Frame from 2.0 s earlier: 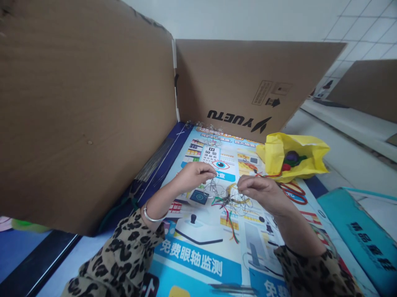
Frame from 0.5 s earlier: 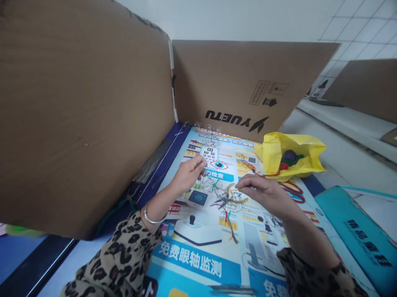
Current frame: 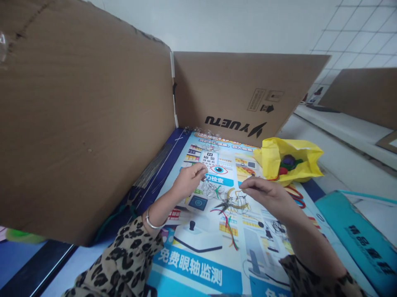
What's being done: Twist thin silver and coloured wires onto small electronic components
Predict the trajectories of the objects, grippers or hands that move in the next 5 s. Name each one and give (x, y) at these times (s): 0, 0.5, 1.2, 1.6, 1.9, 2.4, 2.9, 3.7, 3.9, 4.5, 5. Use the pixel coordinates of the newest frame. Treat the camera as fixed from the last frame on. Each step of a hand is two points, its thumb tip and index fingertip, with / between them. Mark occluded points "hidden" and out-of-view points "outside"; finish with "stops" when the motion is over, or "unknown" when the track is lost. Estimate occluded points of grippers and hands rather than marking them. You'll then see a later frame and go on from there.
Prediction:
silver wire figure with green and gold wraps: (224, 196) (225, 198) (229, 200) (229, 203) (228, 205) (228, 205) (229, 204) (228, 204) (228, 202) (230, 200) (221, 202)
left hand: (206, 171)/(206, 177) (206, 191)/(210, 178) (209, 195)/(216, 195) (210, 194)/(216, 194) (210, 194)/(216, 194) (209, 194)/(211, 195) (206, 193)/(209, 194) (205, 198)/(211, 200) (205, 198)/(210, 200) (203, 198)/(205, 200) (195, 202)/(196, 204)
right hand: (244, 189)/(242, 191) (240, 189)/(238, 187) (241, 190)/(239, 189) (243, 193)/(240, 194) (241, 197)/(237, 201) (243, 197)/(238, 200) (247, 195)/(242, 198) (244, 198)/(239, 202) (248, 195)/(244, 198) (248, 189)/(247, 191) (241, 198)/(239, 201)

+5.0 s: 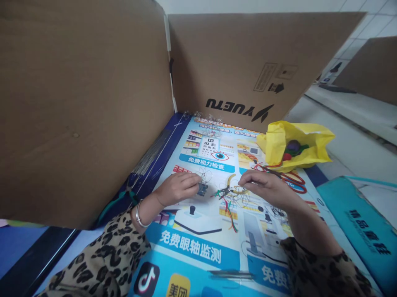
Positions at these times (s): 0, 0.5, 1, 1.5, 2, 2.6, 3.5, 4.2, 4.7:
silver wire figure with green and gold wraps: (222, 189) (213, 191) (210, 193) (204, 193) (198, 203) (203, 206) (199, 206) (200, 203) (200, 201)
left hand: (195, 188)/(196, 190) (189, 191)/(191, 193) (188, 191)/(190, 191) (186, 186)/(185, 188) (181, 193)/(187, 194) (191, 194)/(188, 195) (186, 193)/(183, 198) (201, 203)/(200, 202) (200, 198)/(199, 203)
right hand: (244, 185)/(241, 187) (238, 191)/(235, 194) (230, 196)/(226, 199) (223, 192)/(217, 196) (219, 195)/(213, 199) (217, 197)/(210, 199) (214, 199)/(208, 203) (208, 195)/(200, 198) (209, 195)/(203, 196)

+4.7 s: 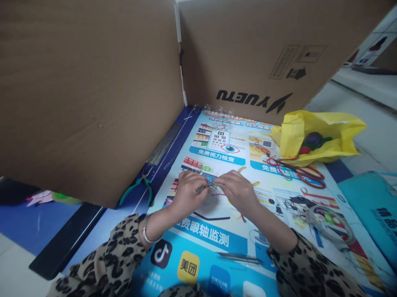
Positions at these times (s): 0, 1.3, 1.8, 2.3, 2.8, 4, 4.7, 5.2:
silver wire figure with green and gold wraps: (210, 189) (211, 196) (211, 197) (211, 196) (212, 200) (212, 203) (222, 185) (222, 185)
left hand: (209, 186)/(208, 191) (207, 188)/(215, 188) (208, 186)/(211, 186) (205, 189)/(209, 187) (203, 188)/(212, 183) (216, 183)/(210, 182) (221, 169)/(224, 173) (220, 173)/(221, 175)
right hand: (218, 183)/(212, 184) (216, 184)/(212, 187) (214, 187)/(212, 189) (217, 185)/(217, 189) (218, 184)/(215, 189) (219, 187)/(218, 191) (226, 171)/(226, 172) (226, 169)/(226, 171)

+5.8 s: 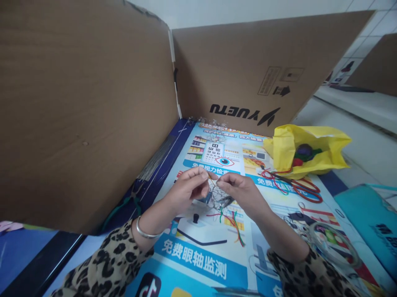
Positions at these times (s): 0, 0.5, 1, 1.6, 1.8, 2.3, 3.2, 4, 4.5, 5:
silver wire figure with green and gold wraps: (216, 196) (214, 200) (217, 198) (216, 204) (215, 203) (210, 208) (212, 196) (211, 206) (207, 205) (208, 208)
left hand: (209, 174)/(211, 182) (219, 185)/(216, 187) (216, 190)/(215, 193) (220, 190)/(213, 191) (218, 190)/(210, 188) (214, 187)/(211, 188) (205, 178)/(207, 183) (217, 188)/(215, 193) (212, 187)/(214, 190) (206, 190)/(212, 195)
right hand: (218, 182)/(221, 187) (219, 183)/(221, 188) (222, 182)/(217, 183) (222, 189)/(217, 192) (222, 194)/(218, 197) (223, 186)/(217, 188) (226, 190)/(223, 193) (224, 190)/(220, 192) (220, 187)/(219, 192) (217, 192)/(217, 198)

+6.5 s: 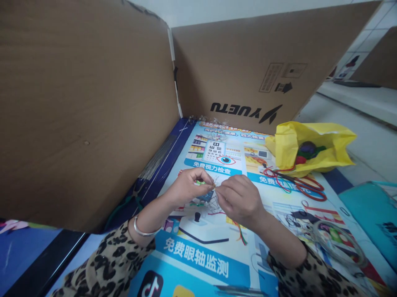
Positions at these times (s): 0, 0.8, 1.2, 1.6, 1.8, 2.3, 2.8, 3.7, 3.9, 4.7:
silver wire figure with green and gold wraps: (208, 198) (209, 205) (209, 207) (210, 194) (210, 194) (204, 190) (203, 187) (203, 186) (207, 186) (209, 212)
bunch of short coloured wires: (240, 231) (240, 231) (240, 231) (240, 231) (240, 231) (240, 231) (221, 205) (229, 203) (236, 201) (233, 208)
left hand: (213, 188)/(209, 186) (212, 185)/(213, 189) (213, 184)/(211, 188) (207, 177)/(204, 179) (208, 177)/(205, 178) (205, 173)/(201, 173) (205, 171)/(200, 172) (202, 169)/(198, 169) (203, 171)/(198, 173) (198, 208)/(196, 208)
right hand: (218, 192)/(218, 194) (218, 186)/(216, 189) (221, 188)/(221, 192) (228, 185)/(226, 188) (226, 183)/(224, 186) (234, 190)/(232, 195) (231, 212)/(229, 214) (233, 189)/(236, 188) (238, 191)/(239, 187) (215, 195)/(214, 200)

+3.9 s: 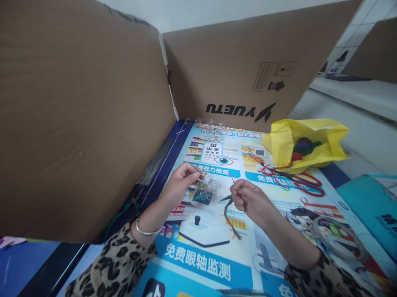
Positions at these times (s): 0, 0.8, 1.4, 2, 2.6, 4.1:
silver wire figure with green and gold wraps: (204, 189) (208, 215) (206, 214) (201, 212) stops
bunch of short coloured wires: (230, 205) (228, 213) (222, 213) (217, 205) (210, 200) (208, 199)
left hand: (200, 174)/(195, 176) (197, 212)/(194, 212) (199, 222)/(196, 223) (192, 206)/(187, 207) (193, 201)/(189, 205) (196, 215)/(201, 212)
right hand: (236, 192)/(237, 189) (213, 198)/(213, 202) (216, 201)/(215, 207) (213, 206)/(210, 212) (210, 211)/(206, 217) (208, 212)/(204, 212)

